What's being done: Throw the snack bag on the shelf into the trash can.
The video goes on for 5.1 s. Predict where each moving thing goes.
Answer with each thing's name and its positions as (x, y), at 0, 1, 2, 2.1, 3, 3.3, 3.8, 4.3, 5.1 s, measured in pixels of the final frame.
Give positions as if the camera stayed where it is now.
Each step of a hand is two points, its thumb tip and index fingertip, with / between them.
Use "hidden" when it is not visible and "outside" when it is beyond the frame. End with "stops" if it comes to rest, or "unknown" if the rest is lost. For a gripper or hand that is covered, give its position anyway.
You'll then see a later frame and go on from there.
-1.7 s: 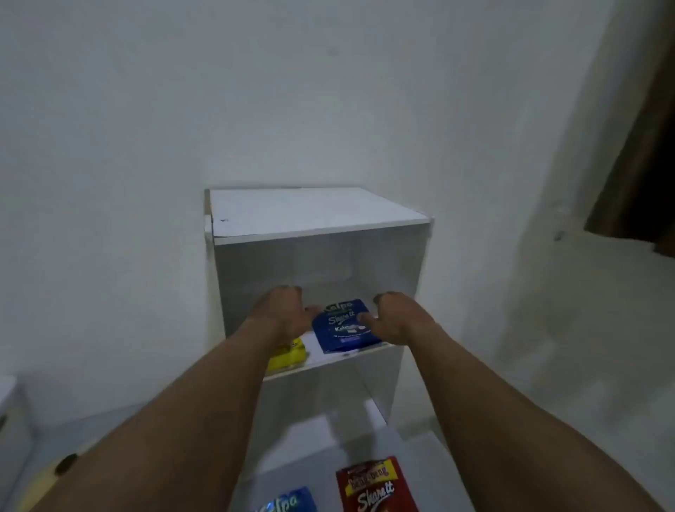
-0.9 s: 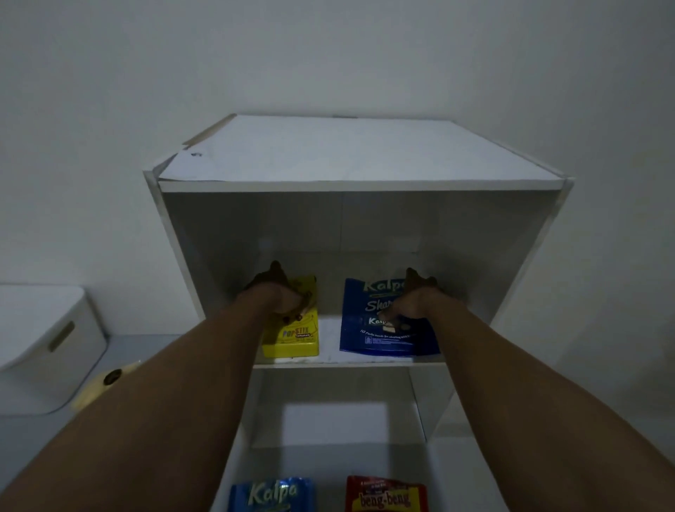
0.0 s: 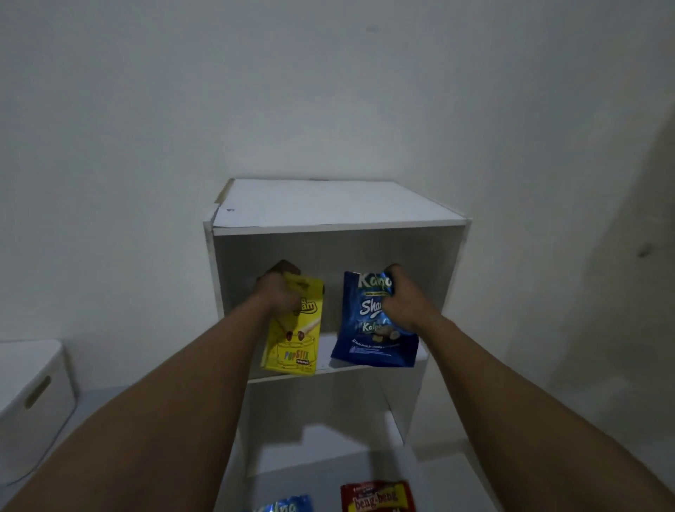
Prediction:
yellow snack pack: (295, 325) outside outside outside outside stops
blue Kalpa snack bag: (372, 320) outside outside outside outside stops
blue Kalpa snack bag: (285, 506) (285, 506) (285, 506) (285, 506) (285, 506) (285, 506) (285, 506) outside outside
red Beng-Beng snack bag: (378, 498) (378, 498) (378, 498) (378, 498) (378, 498) (378, 498) (378, 498) outside outside
left hand: (294, 303)/(298, 278) outside outside outside outside/(423, 507) outside/(312, 482) outside outside outside/(263, 510)
right hand: (388, 302)/(381, 283) outside outside outside outside outside/(479, 503) outside/(383, 490) outside/(381, 479) outside/(376, 484)

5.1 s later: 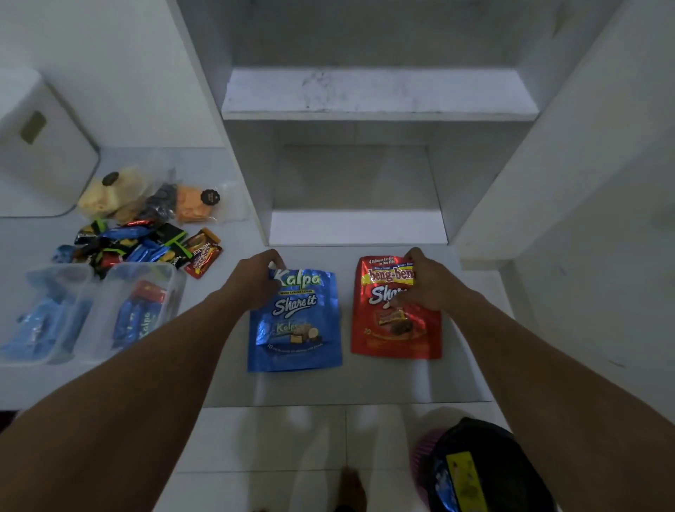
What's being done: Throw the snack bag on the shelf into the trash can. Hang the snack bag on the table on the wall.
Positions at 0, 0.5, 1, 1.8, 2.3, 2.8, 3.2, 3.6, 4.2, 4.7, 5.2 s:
blue Kalpa snack bag: (295, 320) (297, 287) (418, 444) outside outside outside hidden hidden hidden hidden hidden
red Beng-Beng snack bag: (395, 307) (422, 307) (572, 446) outside outside outside outside hidden hidden hidden hidden
left hand: (277, 282)/(281, 273) (286, 240)/(307, 218) (415, 265)/(468, 248) (541, 468)/(568, 458) (513, 494)/(515, 473) (634, 482)/(601, 422) (526, 401)/(474, 311) (50, 298)/(62, 224) outside outside (112, 145)/(123, 129)
right hand: (392, 308)/(405, 271) (429, 277)/(414, 249) (628, 439)/(631, 366) outside outside outside outside (247, 319)/(371, 259) outside/(10, 132) (63, 146)/(111, 133) (127, 174)/(153, 170)

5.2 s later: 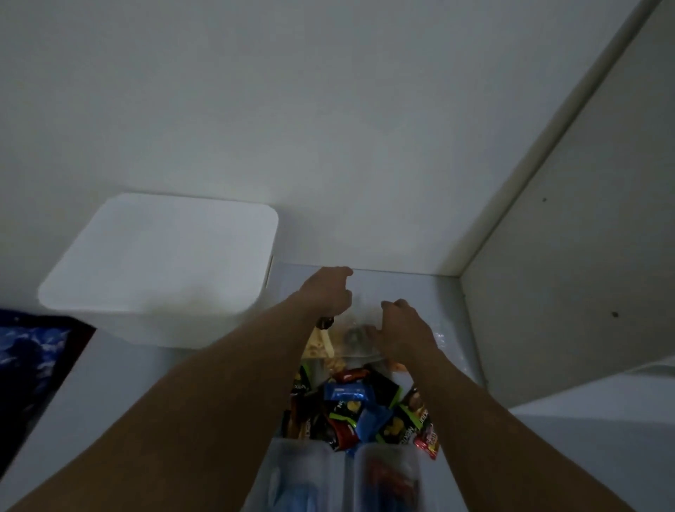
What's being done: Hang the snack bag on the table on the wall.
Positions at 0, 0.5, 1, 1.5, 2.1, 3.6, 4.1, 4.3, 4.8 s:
clear bag of yellow sticks: (321, 336) (321, 328) (336, 293) (387, 236) (400, 200) (396, 153) (414, 141) (430, 140) (407, 131)
left hand: (349, 291)/(347, 267) (355, 283)/(351, 285) (341, 227)/(346, 228) (398, 130)/(390, 135) (407, 71)/(398, 78) outside/(391, 14) outside outside outside
right hand: (365, 325)/(379, 316) (369, 316)/(377, 319) (396, 245)/(397, 255) (442, 133)/(443, 154) (452, 63)/(457, 84) (513, 6)/(509, 24) outside/(492, 1) outside outside

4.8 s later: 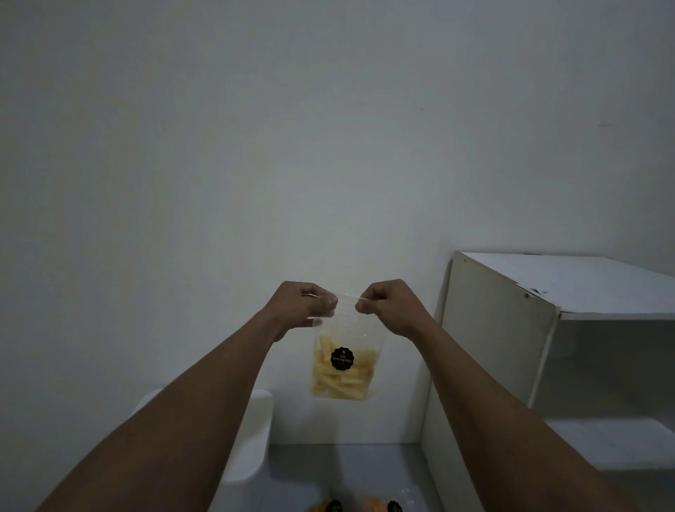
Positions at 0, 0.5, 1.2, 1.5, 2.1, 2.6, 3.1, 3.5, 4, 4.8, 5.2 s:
clear bag of yellow sticks: (344, 354) (339, 353) (337, 353) (336, 348) (326, 344) (330, 349) (330, 371) (338, 401) (318, 432) (311, 437) (311, 437)
left hand: (335, 301)/(332, 304) (336, 304)/(337, 306) (340, 298)/(338, 301) (341, 285)/(325, 301) (338, 306)/(342, 306) (331, 313)/(336, 313) (319, 339)/(308, 337) (320, 383)/(323, 389) (298, 419)/(300, 426) (322, 475)/(324, 466) (326, 490)/(332, 492)
right hand: (360, 304)/(361, 309) (352, 306)/(355, 312) (362, 306)/(361, 314) (359, 301)/(355, 307) (355, 317)/(350, 323) (343, 319)/(343, 327) (356, 359)/(347, 355) (358, 379)/(360, 386) (337, 418)/(340, 423) (345, 455)/(356, 443) (356, 500)/(364, 494)

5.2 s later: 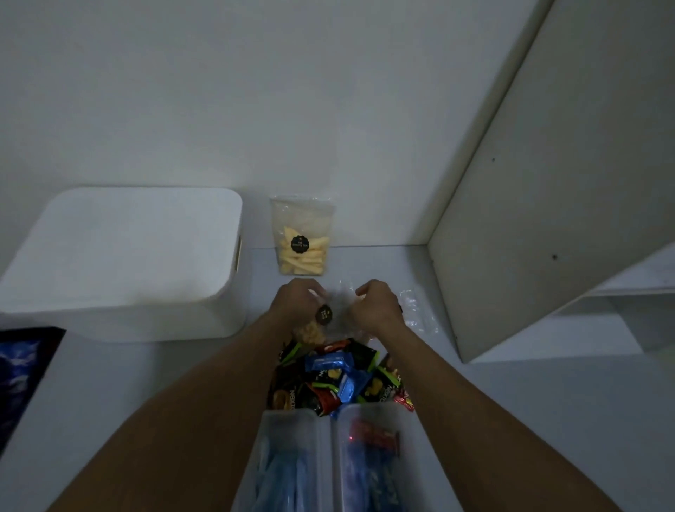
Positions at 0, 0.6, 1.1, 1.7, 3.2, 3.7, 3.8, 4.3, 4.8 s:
clear bag of brown snacks: (322, 319) (312, 246) (282, 155) (282, 97) (280, 29) (268, 10) (255, 15) (283, 42) (294, 63)
left hand: (317, 296)/(325, 297) (305, 203)/(303, 202) (254, 34)/(259, 47) outside outside outside outside outside outside
right hand: (353, 308)/(363, 300) (333, 189)/(334, 182) (306, 21)/(308, 36) outside outside outside outside outside outside

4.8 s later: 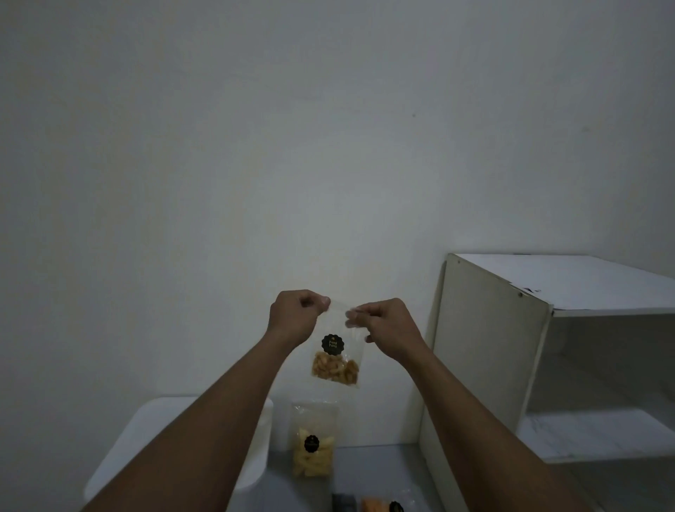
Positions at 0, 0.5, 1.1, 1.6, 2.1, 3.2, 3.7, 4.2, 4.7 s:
clear bag of brown snacks: (334, 348) (331, 356) (326, 354) (332, 365) (339, 377) (369, 436) (368, 436) (368, 436) hidden
clear bag of orange snacks: (384, 505) (384, 505) (384, 505) (384, 505) (384, 505) (384, 505) (384, 505) (390, 507) (371, 433)
left hand: (327, 299)/(328, 305) (328, 312)/(328, 315) (333, 321)/(335, 315) (333, 332)/(335, 326) (325, 354)/(319, 349) (356, 436)/(358, 438) (387, 472)/(377, 465) (382, 492)/(385, 490) (364, 418)/(366, 418)
right hand: (350, 312)/(347, 317) (341, 324)/(336, 322) (345, 320)/(340, 330) (347, 331)/(342, 340) (359, 369)/(352, 367) (384, 436)/(387, 424) (398, 475)/(401, 454) (417, 504)/(421, 504) (386, 408)/(388, 412)

